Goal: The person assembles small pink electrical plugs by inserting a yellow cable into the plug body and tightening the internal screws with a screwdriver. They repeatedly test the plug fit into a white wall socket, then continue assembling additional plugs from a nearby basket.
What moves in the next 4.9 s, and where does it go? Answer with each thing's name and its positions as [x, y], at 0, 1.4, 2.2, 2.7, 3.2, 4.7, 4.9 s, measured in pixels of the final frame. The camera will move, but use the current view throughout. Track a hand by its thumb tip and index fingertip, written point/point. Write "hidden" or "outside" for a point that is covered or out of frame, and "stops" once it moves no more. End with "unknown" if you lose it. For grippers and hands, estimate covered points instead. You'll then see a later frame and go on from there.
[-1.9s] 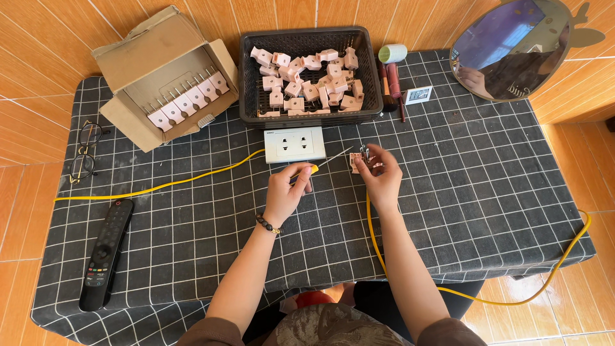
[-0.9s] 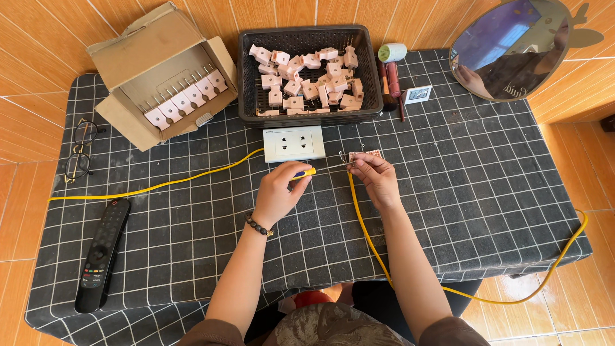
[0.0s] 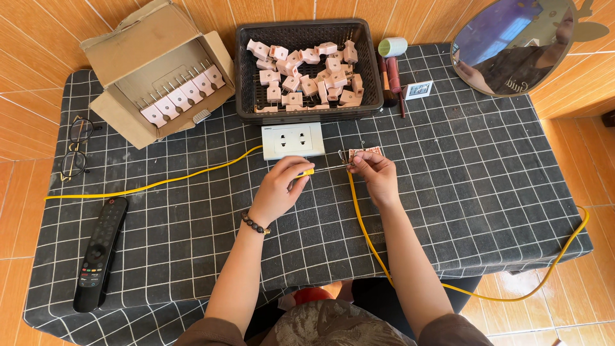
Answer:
right hand: [356, 157]/[354, 155] [351, 159]/[351, 157] [355, 157]/[353, 154] [337, 169]/[336, 161] [361, 157]/[355, 156] [356, 158]/[355, 156] [356, 159]/[354, 155]

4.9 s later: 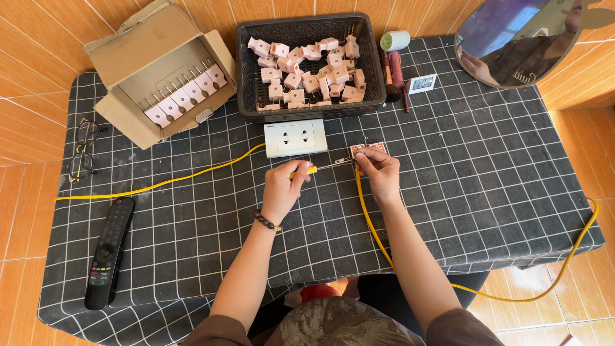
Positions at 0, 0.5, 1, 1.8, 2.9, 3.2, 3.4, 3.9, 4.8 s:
yellow-handled screwdriver: [312, 169] [313, 169] [301, 163] [352, 219] [258, 177] [321, 172] [337, 164] [334, 156] [328, 162]
yellow cable with stripped end: [459, 287] [461, 288] [459, 288] [459, 289] [398, 232] [390, 229] stops
pink plug shell half: [378, 148] [378, 148] [378, 148] [378, 148] [378, 148] [378, 148] [375, 153] [388, 134] [351, 163]
metal plug prong: [357, 157] [356, 157] [349, 157] [337, 156] [337, 156] [337, 156] hidden hidden [342, 160]
left hand: [306, 164]/[310, 165] [314, 170]/[315, 159] [291, 157]/[302, 164] [346, 217]/[356, 211] [265, 184]/[263, 179] [327, 175]/[331, 168] [338, 169]/[341, 159] [337, 158]/[335, 154] [337, 163]/[340, 158]
right hand: [357, 154]/[356, 151] [360, 152]/[358, 150] [356, 155]/[353, 151] [403, 145]/[363, 133] [410, 208]/[409, 202] [393, 191]/[392, 185] [379, 155]/[394, 148] [381, 138]/[385, 133] [343, 170]/[338, 171]

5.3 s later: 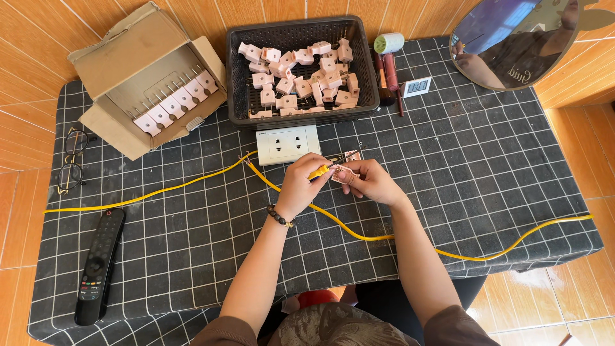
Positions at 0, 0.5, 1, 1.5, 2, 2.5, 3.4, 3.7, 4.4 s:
yellow-handled screwdriver: [322, 170] [311, 159] [324, 162] [322, 163] stops
pink plug shell half: [342, 173] [354, 158] [368, 149] [368, 149] [367, 149] stops
metal plug prong: [334, 168] [346, 150] [361, 141] stops
left hand: [331, 169]/[334, 164] [320, 160]/[321, 148] [326, 167]/[324, 161] [319, 164]/[319, 164] [317, 163]/[318, 165] [317, 163]/[319, 158] [317, 161]/[317, 148] [315, 162]/[317, 150] [313, 162]/[321, 155]
right hand: [338, 174]/[335, 182] [350, 156]/[346, 164] [363, 149]/[361, 142] [363, 149]/[363, 141] [363, 149]/[364, 141] [360, 152]/[363, 144] stops

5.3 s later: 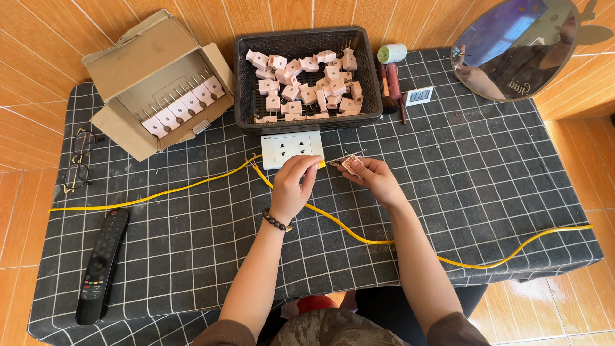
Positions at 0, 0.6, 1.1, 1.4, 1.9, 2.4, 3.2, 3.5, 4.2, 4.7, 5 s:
yellow-handled screwdriver: [321, 164] [312, 162] [315, 174] [312, 181] [317, 185] [316, 186] [316, 187] [314, 186] [326, 163] stops
pink plug shell half: [353, 165] [361, 161] [357, 163] [347, 173] [344, 177] [343, 179] [344, 180] [344, 181] [364, 153] stops
metal plug prong: [337, 162] [337, 160] [332, 167] [335, 174] [336, 175] [336, 178] [338, 179] [338, 178] [359, 143] stops
metal plug prong: [348, 155] [356, 150] [352, 152] [341, 164] [337, 168] [337, 172] hidden hidden [364, 142] [371, 140] [370, 141]
left hand: [315, 163]/[322, 157] [321, 163]/[316, 152] [324, 168]/[327, 163] [328, 169]/[333, 167] [333, 173]/[337, 172] [332, 174]/[337, 174] [334, 176]/[338, 174] [334, 175]/[338, 172] [324, 167]/[322, 156] [325, 168]/[325, 162] [323, 168]/[325, 160]
right hand: [351, 161]/[341, 165] [360, 157]/[348, 160] [355, 161]/[343, 167] [345, 170]/[342, 183] [341, 176]/[341, 188] [340, 181]/[341, 192] [340, 180]/[343, 191] [340, 181]/[343, 192] [359, 151]/[356, 155] [362, 149]/[361, 150] [360, 151]/[360, 149]

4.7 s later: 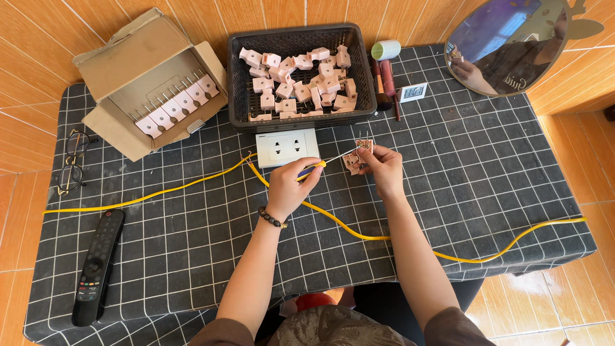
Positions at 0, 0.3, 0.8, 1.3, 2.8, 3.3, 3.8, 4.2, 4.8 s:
yellow-handled screwdriver: [320, 164] [321, 165] [319, 164] [317, 167] [317, 165] [317, 164] [316, 163] [331, 191] [332, 195]
metal plug prong: [359, 138] [359, 139] [356, 141] [353, 143] [353, 143] [353, 143] [354, 142] [351, 144] [348, 146]
metal plug prong: [367, 137] [366, 139] [360, 140] [357, 142] [357, 142] [357, 142] [358, 141] [356, 142] [353, 144]
left hand: [321, 167]/[321, 160] [320, 166]/[321, 158] [316, 166]/[318, 160] [314, 165]/[314, 157] [311, 162]/[315, 149] [315, 164]/[321, 154] [313, 164]/[316, 154] [333, 195]/[334, 188] [347, 191]/[351, 172]

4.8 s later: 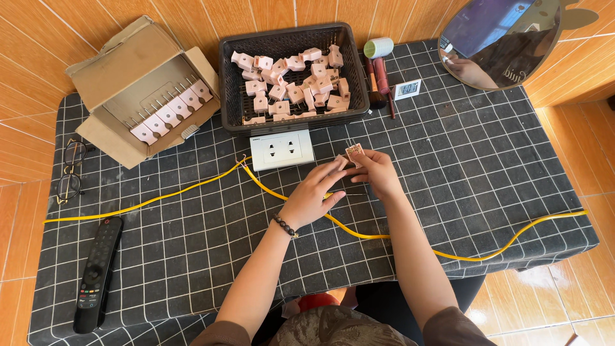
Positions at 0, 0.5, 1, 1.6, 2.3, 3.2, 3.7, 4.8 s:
pink plug shell half: [356, 154] [349, 157] [347, 157] [340, 165] [314, 167] [324, 174] [333, 180] [366, 149]
pink plug shell half: [340, 162] [335, 170] [332, 164] [335, 164] [315, 164] [325, 171] [330, 178] [365, 146]
metal plug prong: [344, 146] [342, 148] [340, 146] hidden hidden hidden hidden [366, 131]
metal plug prong: [350, 144] [347, 145] [347, 144] hidden hidden hidden hidden [373, 132]
left hand: [345, 192]/[348, 173] [330, 183]/[339, 168] [333, 177]/[329, 164] [338, 176]/[334, 165] [313, 162]/[312, 158] [323, 168]/[324, 164] [330, 172]/[332, 169] [338, 182]/[344, 178]
right hand: [351, 152]/[347, 154] [346, 155]/[340, 159] [350, 151]/[340, 158] [345, 154]/[333, 163] [344, 157]/[346, 148] [360, 155]/[361, 155] [333, 173]/[331, 179] [364, 151]/[360, 144]

